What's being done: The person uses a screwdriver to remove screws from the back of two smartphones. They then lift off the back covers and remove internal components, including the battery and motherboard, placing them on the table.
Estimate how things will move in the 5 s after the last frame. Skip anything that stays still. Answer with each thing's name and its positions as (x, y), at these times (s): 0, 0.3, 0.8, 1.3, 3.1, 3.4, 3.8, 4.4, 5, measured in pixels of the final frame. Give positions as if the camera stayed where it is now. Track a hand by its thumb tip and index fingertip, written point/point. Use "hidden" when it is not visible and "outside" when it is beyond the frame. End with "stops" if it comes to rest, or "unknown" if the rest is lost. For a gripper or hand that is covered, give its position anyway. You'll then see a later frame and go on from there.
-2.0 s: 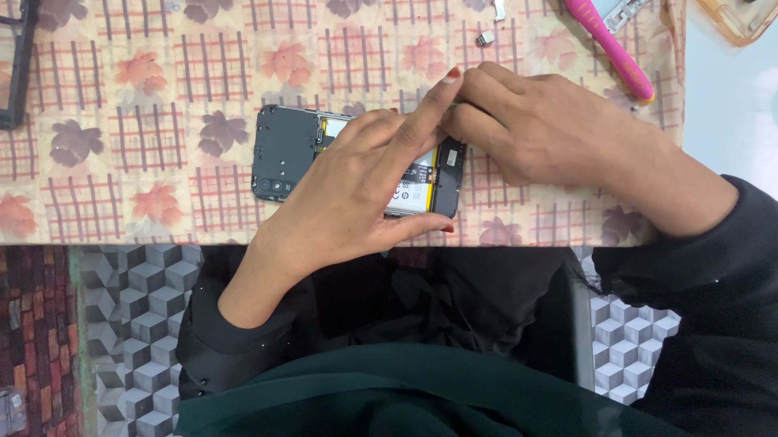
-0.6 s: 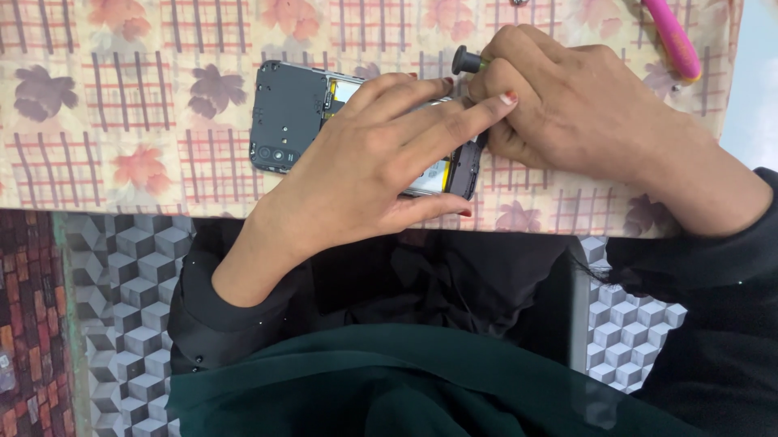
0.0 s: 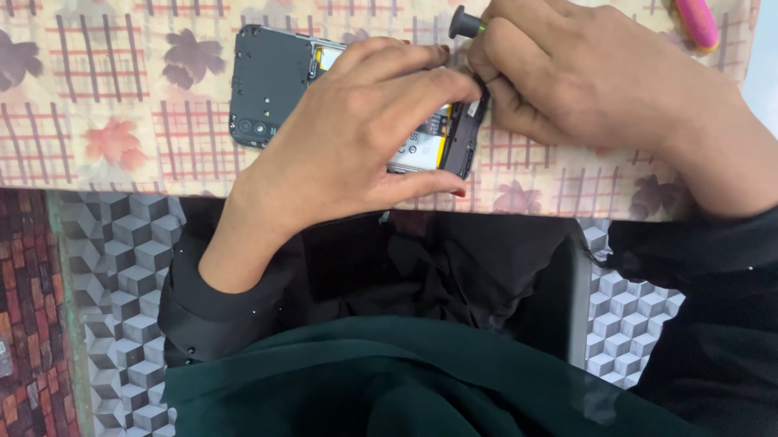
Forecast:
left hand: (460, 190)/(461, 92) (458, 195)/(453, 113) (450, 188)/(441, 118) (447, 188)/(438, 124) (455, 180)/(431, 131) (453, 181)/(435, 130) (451, 182)/(434, 132) (455, 176)/(439, 128) (458, 172)/(445, 118)

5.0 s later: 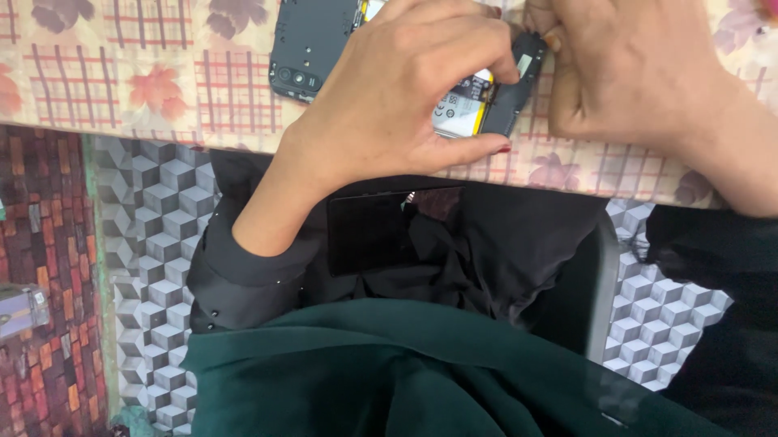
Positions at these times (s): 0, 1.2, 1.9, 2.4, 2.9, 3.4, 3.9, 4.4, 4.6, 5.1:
black and green screwdriver: hidden hidden outside (555, 1) (537, 33) outside (578, 37) (565, 26) (566, 30) (557, 26)
narrow black speaker module: (515, 86) (519, 71) (526, 41) (515, 14) (505, 27) outside (522, 55) (518, 45) (513, 49) (514, 53)
left hand: (492, 140)/(485, 79) (523, 67)/(509, 52) (523, 48)/(527, 16) (495, 61)/(497, 38) (475, 68)/(485, 49) (508, 84)/(510, 56) (500, 51)/(503, 33) (507, 16)/(485, 7) (489, 23)/(484, 11) (481, 23)/(479, 16)
right hand: (580, 48)/(568, 26) (575, 22)/(579, 15) (551, 35)/(571, 15) (528, 68)/(528, 53) (518, 67)/(525, 59) (539, 84)/(548, 19) (546, 36)/(571, 40) (504, 62)/(549, 46) (504, 66)/(549, 50) (513, 57)/(548, 53)

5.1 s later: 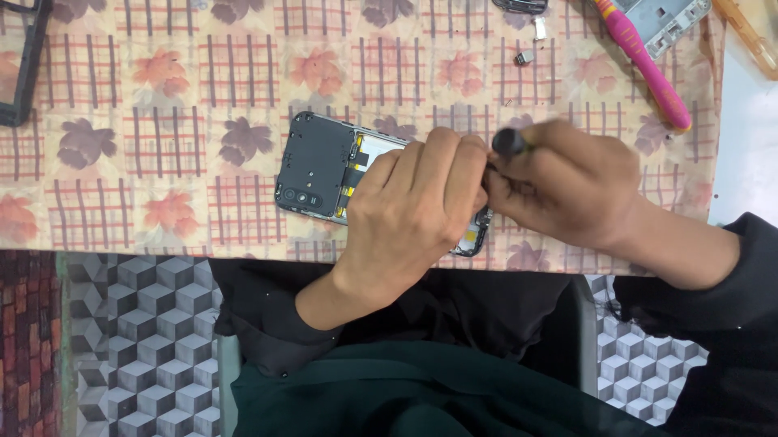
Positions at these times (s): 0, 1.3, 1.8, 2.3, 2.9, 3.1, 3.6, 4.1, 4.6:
opened smartphone with white battery: (388, 183) (449, 183) stops
black and green screwdriver: (520, 144) (406, 126) (409, 159) (409, 165) (408, 156) (408, 165) (408, 150) (411, 150) (401, 137)
left hand: (459, 153)/(458, 150) (389, 247)/(364, 116) (384, 246)/(364, 112) (383, 235)/(353, 107) (380, 238)/(351, 121) (379, 233)/(349, 133) (377, 228)/(355, 131) (378, 229)/(355, 131) (377, 239)/(340, 142)
right hand: (487, 166)/(516, 164) (423, 153)/(464, 74) (403, 193)/(413, 121) (435, 195)/(442, 141) (424, 186)/(446, 111) (429, 201)/(440, 127) (423, 181)/(446, 114) (426, 185)/(436, 111) (411, 192)/(431, 97)

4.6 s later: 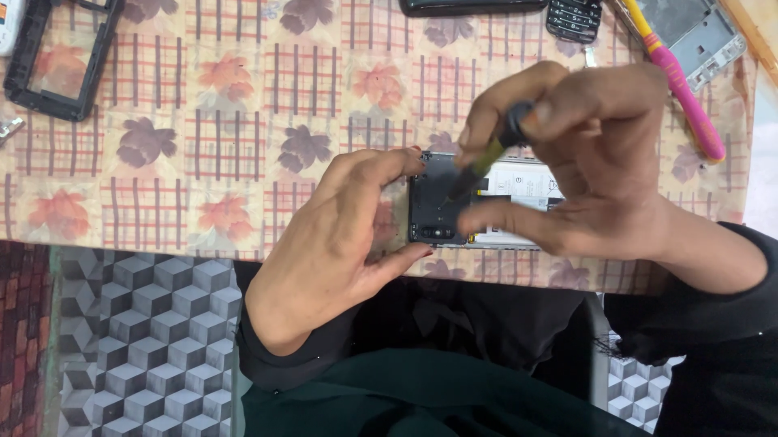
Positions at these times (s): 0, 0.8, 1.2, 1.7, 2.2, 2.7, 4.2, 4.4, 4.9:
black and green screwdriver: (485, 159) (474, 201) (474, 202) (474, 231) (473, 229) (476, 218) (543, 121) stops
left hand: (429, 254)/(408, 158) (417, 254)/(406, 165) (415, 250)/(404, 163) (396, 205)/(406, 151) (416, 248)/(427, 156) (438, 250)/(432, 143) (436, 258)/(428, 157) (437, 259)/(428, 158) (438, 260)/(432, 162)
right hand: (479, 211)/(536, 126) (466, 234)/(515, 162) (464, 236)/(512, 163) (459, 256)/(500, 200) (482, 260)/(529, 199) (477, 250)/(531, 191) (530, 158)/(611, 78) (533, 159)/(615, 85) (525, 157)/(610, 82)

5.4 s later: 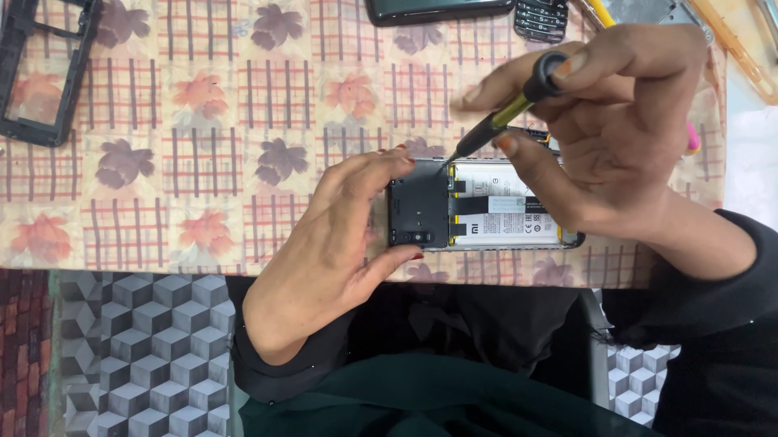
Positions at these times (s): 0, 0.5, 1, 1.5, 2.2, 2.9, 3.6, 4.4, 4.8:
black and green screwdriver: (507, 114) (516, 113) (502, 123) (474, 157) (538, 94) (554, 90) (603, 32) (568, 75) (593, 75)
dark grey motherboard cover with camera lenses: (419, 203) (419, 203) (422, 203) (424, 202) (474, 117) (486, 103) (508, 88) (502, 82) (511, 61)
left hand: (420, 258)/(406, 163) (422, 257)/(406, 165) (426, 260)/(398, 178) (428, 260)/(378, 182) (429, 243)/(387, 145) (428, 237)/(411, 153) (428, 236)/(413, 156) stops
right hand: (493, 136)/(567, 69) (500, 129)/(572, 65) (500, 131)/(500, 57) (457, 266)/(427, 126) (487, 193)/(477, 70) (523, 113)/(502, 56) (551, 46)/(568, 34) (497, 109)/(516, 34) (551, 50)/(555, 32)

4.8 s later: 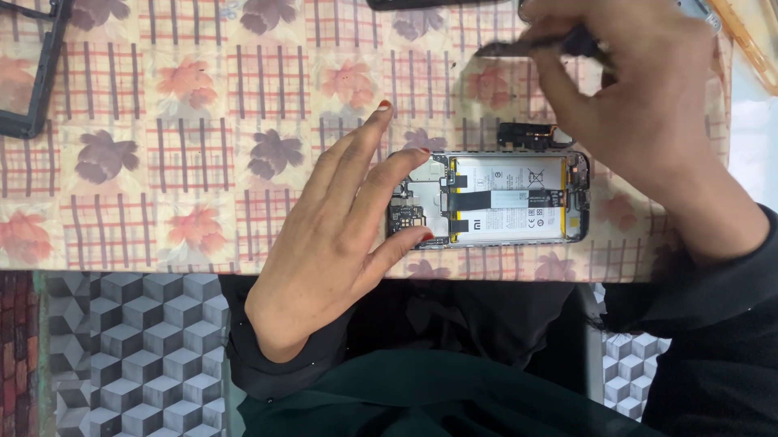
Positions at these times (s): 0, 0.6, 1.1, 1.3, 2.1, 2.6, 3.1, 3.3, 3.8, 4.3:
black and green screwdriver: (602, 63) (602, 91) (602, 147) (604, 149) (541, 165) (666, 43) (672, 51) (548, 168) (530, 188) (542, 161)
narrow black speaker module: (535, 136) (535, 136) hidden hidden hidden (554, 104) (531, 106) stops
dark grey motherboard cover with camera lenses: (517, 49) (508, 37) (452, 144) (446, 172) (285, 97) (287, 103) stops
left hand: (430, 232)/(415, 154) (431, 232)/(417, 153) (429, 190)/(404, 127) (422, 194)/(410, 154) (303, 162)/(296, 141) (445, 223)/(443, 189) (436, 220)/(438, 185) (399, 208)/(419, 163) (433, 212)/(438, 178) (436, 213)/(432, 168)
right hand: (558, 37)/(564, 17) (551, 45)/(539, 45) (512, 139)/(524, 120) (505, 152)/(517, 139) (508, 173)/(478, 152) (635, 67)/(604, 63) (623, 56)/(592, 58) (509, 169)/(489, 150) (493, 208)/(466, 172) (508, 202)/(471, 161)

